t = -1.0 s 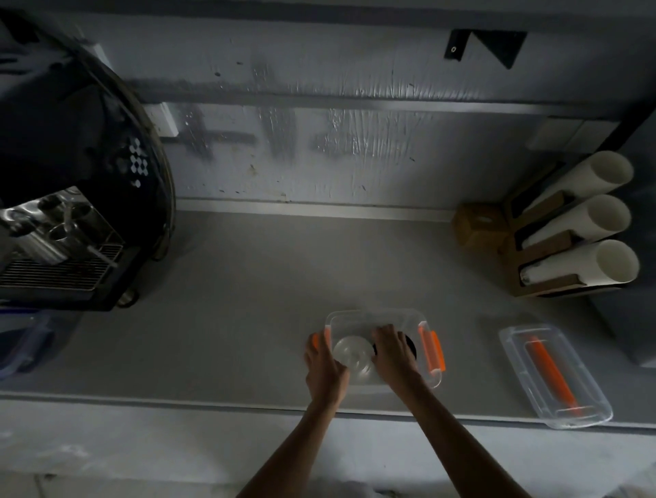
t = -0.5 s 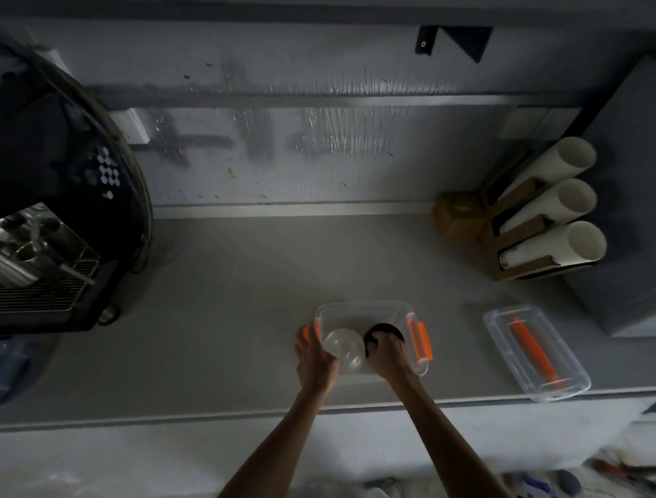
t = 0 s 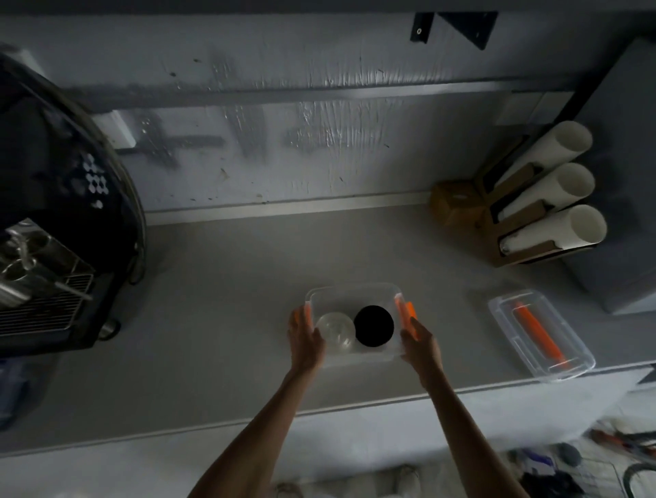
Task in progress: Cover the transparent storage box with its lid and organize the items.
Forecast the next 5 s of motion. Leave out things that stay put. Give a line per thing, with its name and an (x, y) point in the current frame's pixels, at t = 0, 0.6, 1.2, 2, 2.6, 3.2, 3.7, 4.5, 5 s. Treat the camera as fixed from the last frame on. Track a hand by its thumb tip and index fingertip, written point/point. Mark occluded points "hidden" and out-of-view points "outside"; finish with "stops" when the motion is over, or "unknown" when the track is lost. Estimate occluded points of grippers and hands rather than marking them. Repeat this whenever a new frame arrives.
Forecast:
transparent box lid with orange handle: (540, 335) (540, 335) (550, 334) (478, 303) (381, 369) (359, 313) stops
left hand: (320, 323)/(306, 312) (365, 313)/(353, 277) (525, 308)/(502, 301) (434, 296)/(427, 299) (330, 368)/(322, 344) (317, 326)/(303, 306) (318, 330)/(311, 312) (339, 304)/(323, 284) (330, 321)/(286, 317)
right hand: (401, 335)/(396, 305) (507, 336)/(501, 337) (572, 371)/(588, 366) (507, 319)/(502, 300) (422, 359)/(433, 334) (397, 305)/(405, 283) (402, 308)/(403, 295) (383, 298)/(397, 274) (397, 304)/(424, 295)

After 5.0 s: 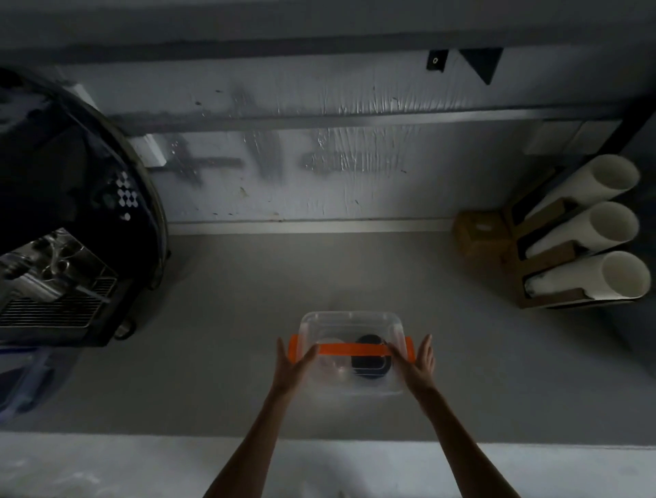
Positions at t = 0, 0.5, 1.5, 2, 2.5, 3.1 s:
transparent storage box with orange latches: (352, 356) (352, 351) (353, 352) (352, 351) (352, 351) (352, 319)
transparent box lid with orange handle: (352, 350) (352, 345) (353, 346) (352, 344) (352, 346) (352, 312)
left hand: (320, 350)/(280, 339) (316, 340)/(309, 353) (313, 342)/(295, 328) (313, 341)/(298, 328) (315, 338)/(301, 327) (324, 320)/(317, 313)
right hand: (388, 342)/(426, 333) (387, 339)/(437, 345) (389, 338)/(413, 339) (398, 341)/(408, 334) (397, 338)/(399, 334) (387, 324)/(387, 333)

